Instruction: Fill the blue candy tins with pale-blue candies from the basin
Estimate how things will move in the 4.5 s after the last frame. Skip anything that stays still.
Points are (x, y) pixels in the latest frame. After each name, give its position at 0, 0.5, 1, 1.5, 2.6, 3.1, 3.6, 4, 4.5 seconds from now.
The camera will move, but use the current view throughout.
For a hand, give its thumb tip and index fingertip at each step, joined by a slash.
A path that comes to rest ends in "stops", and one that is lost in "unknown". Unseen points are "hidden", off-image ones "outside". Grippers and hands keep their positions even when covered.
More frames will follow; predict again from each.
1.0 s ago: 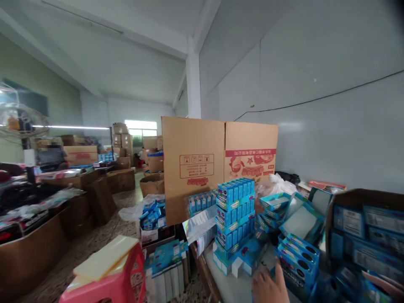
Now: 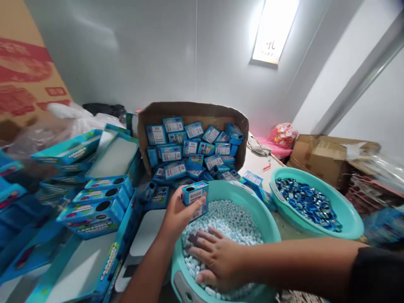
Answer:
blue candy tin: (196, 199) (200, 201) (201, 196) (199, 196) (201, 198) (189, 194) (192, 196) (201, 202) (207, 215)
handful of pale-blue candies: hidden hidden hidden hidden hidden (201, 229) (212, 213) (220, 189) (218, 189)
left hand: (205, 195)/(197, 190) (206, 205)/(198, 194) (206, 201)/(198, 191) (207, 202)/(197, 192) (205, 205)/(198, 193) (199, 196)/(185, 188) (199, 200)/(190, 188) (203, 209)/(202, 195) (210, 223)/(213, 205)
right hand: (195, 285)/(185, 250) (206, 212)/(204, 204) (191, 221)/(184, 222) (202, 211)/(199, 219) unknown

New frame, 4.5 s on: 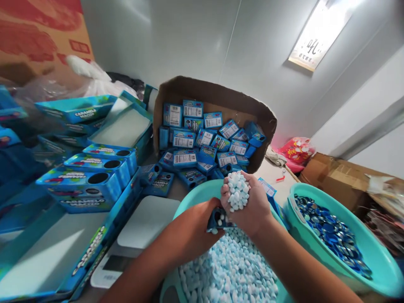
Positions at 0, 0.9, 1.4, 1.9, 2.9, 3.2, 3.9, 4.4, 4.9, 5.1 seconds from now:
handful of pale-blue candies: (237, 191) (237, 193) (235, 195) (236, 194) (235, 193) (234, 192) (229, 196) stops
left hand: (221, 231)/(227, 210) (224, 232)/(228, 207) (225, 232)/(228, 207) (226, 234)/(228, 208) (225, 230)/(227, 203) stops
right hand: (237, 175)/(235, 176) (240, 175)/(237, 179) (240, 175)/(239, 182) (240, 174)/(239, 182) (240, 174)/(238, 184) stops

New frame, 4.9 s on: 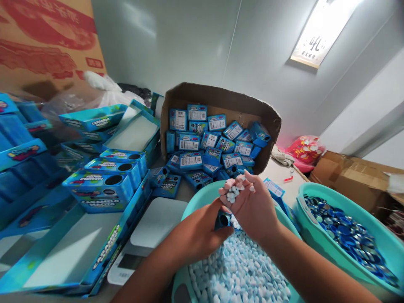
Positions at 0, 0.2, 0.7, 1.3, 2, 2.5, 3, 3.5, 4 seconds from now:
blue candy tin: (223, 221) (223, 220) (223, 221) (223, 221) (224, 223) (223, 221) (222, 216) (222, 212) (218, 201)
handful of pale-blue candies: (234, 192) (234, 193) (233, 194) (232, 200) (228, 201) (226, 200) hidden hidden hidden
left hand: (233, 230)/(236, 202) (233, 230)/(236, 202) (233, 230)/(236, 204) (231, 230)/(232, 208) (230, 234)/(232, 212) (227, 233)/(231, 209) (228, 224)/(235, 202) (230, 219)/(234, 206) (223, 204)/(220, 187)
right hand: (246, 172)/(242, 186) (245, 172)/(241, 185) (245, 172)/(239, 183) (241, 174)/(235, 186) (230, 178)/(221, 196) (222, 184)/(214, 202) (225, 185)/(214, 203) (236, 184)/(214, 185) (235, 177)/(229, 166)

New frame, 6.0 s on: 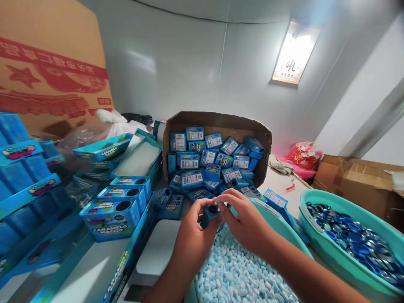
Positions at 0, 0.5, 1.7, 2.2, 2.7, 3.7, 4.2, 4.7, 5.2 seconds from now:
blue candy tin: (210, 214) (209, 215) (207, 207) (208, 205) (210, 207) (212, 209) (214, 211) (216, 217) (215, 216)
left hand: (222, 213)/(214, 204) (222, 213)/(214, 202) (213, 206)/(198, 195) (213, 207)/(199, 195) (215, 208)/(202, 195) (217, 210)/(204, 196) (219, 210)/(206, 197) stops
right hand: (221, 206)/(211, 205) (221, 213)/(209, 209) (215, 238)/(212, 234) (204, 268)/(212, 258) (204, 284)/(220, 279) outside/(224, 297) outside/(220, 292) (235, 301)/(230, 274) (238, 235)/(236, 233)

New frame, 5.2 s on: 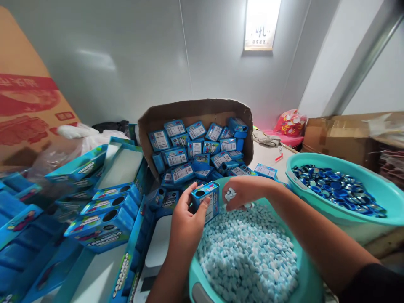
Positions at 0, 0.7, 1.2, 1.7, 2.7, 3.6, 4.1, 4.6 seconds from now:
blue candy tin: (206, 201) (211, 209) (210, 209) (210, 210) (215, 212) (216, 208) (210, 202) (201, 212)
handful of pale-blue candies: (230, 194) (219, 186) (217, 189) (218, 192) (221, 195) hidden hidden hidden
left hand: (208, 196)/(196, 184) (222, 211)/(219, 199) (222, 213)/(216, 192) (221, 212)/(216, 191) (228, 217)/(219, 185) (224, 212)/(214, 184) (211, 199)/(198, 183) (201, 196)/(189, 186)
right hand: (228, 212)/(228, 211) (206, 182)/(208, 184) (205, 179)/(209, 182) (207, 178)/(212, 178) (218, 167)/(222, 183) (220, 168)/(220, 189) (217, 169)/(216, 183) unknown

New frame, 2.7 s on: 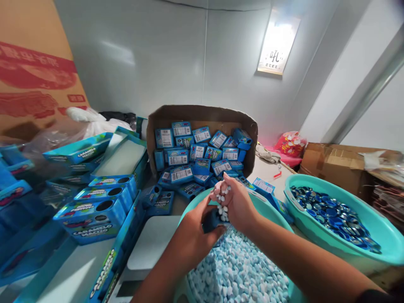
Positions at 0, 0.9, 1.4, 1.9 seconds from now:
blue candy tin: (211, 220) (214, 215) (208, 209) (197, 218)
left hand: (225, 227)/(219, 193) (221, 221)/(215, 191) (210, 205)/(197, 187) (200, 200)/(189, 189)

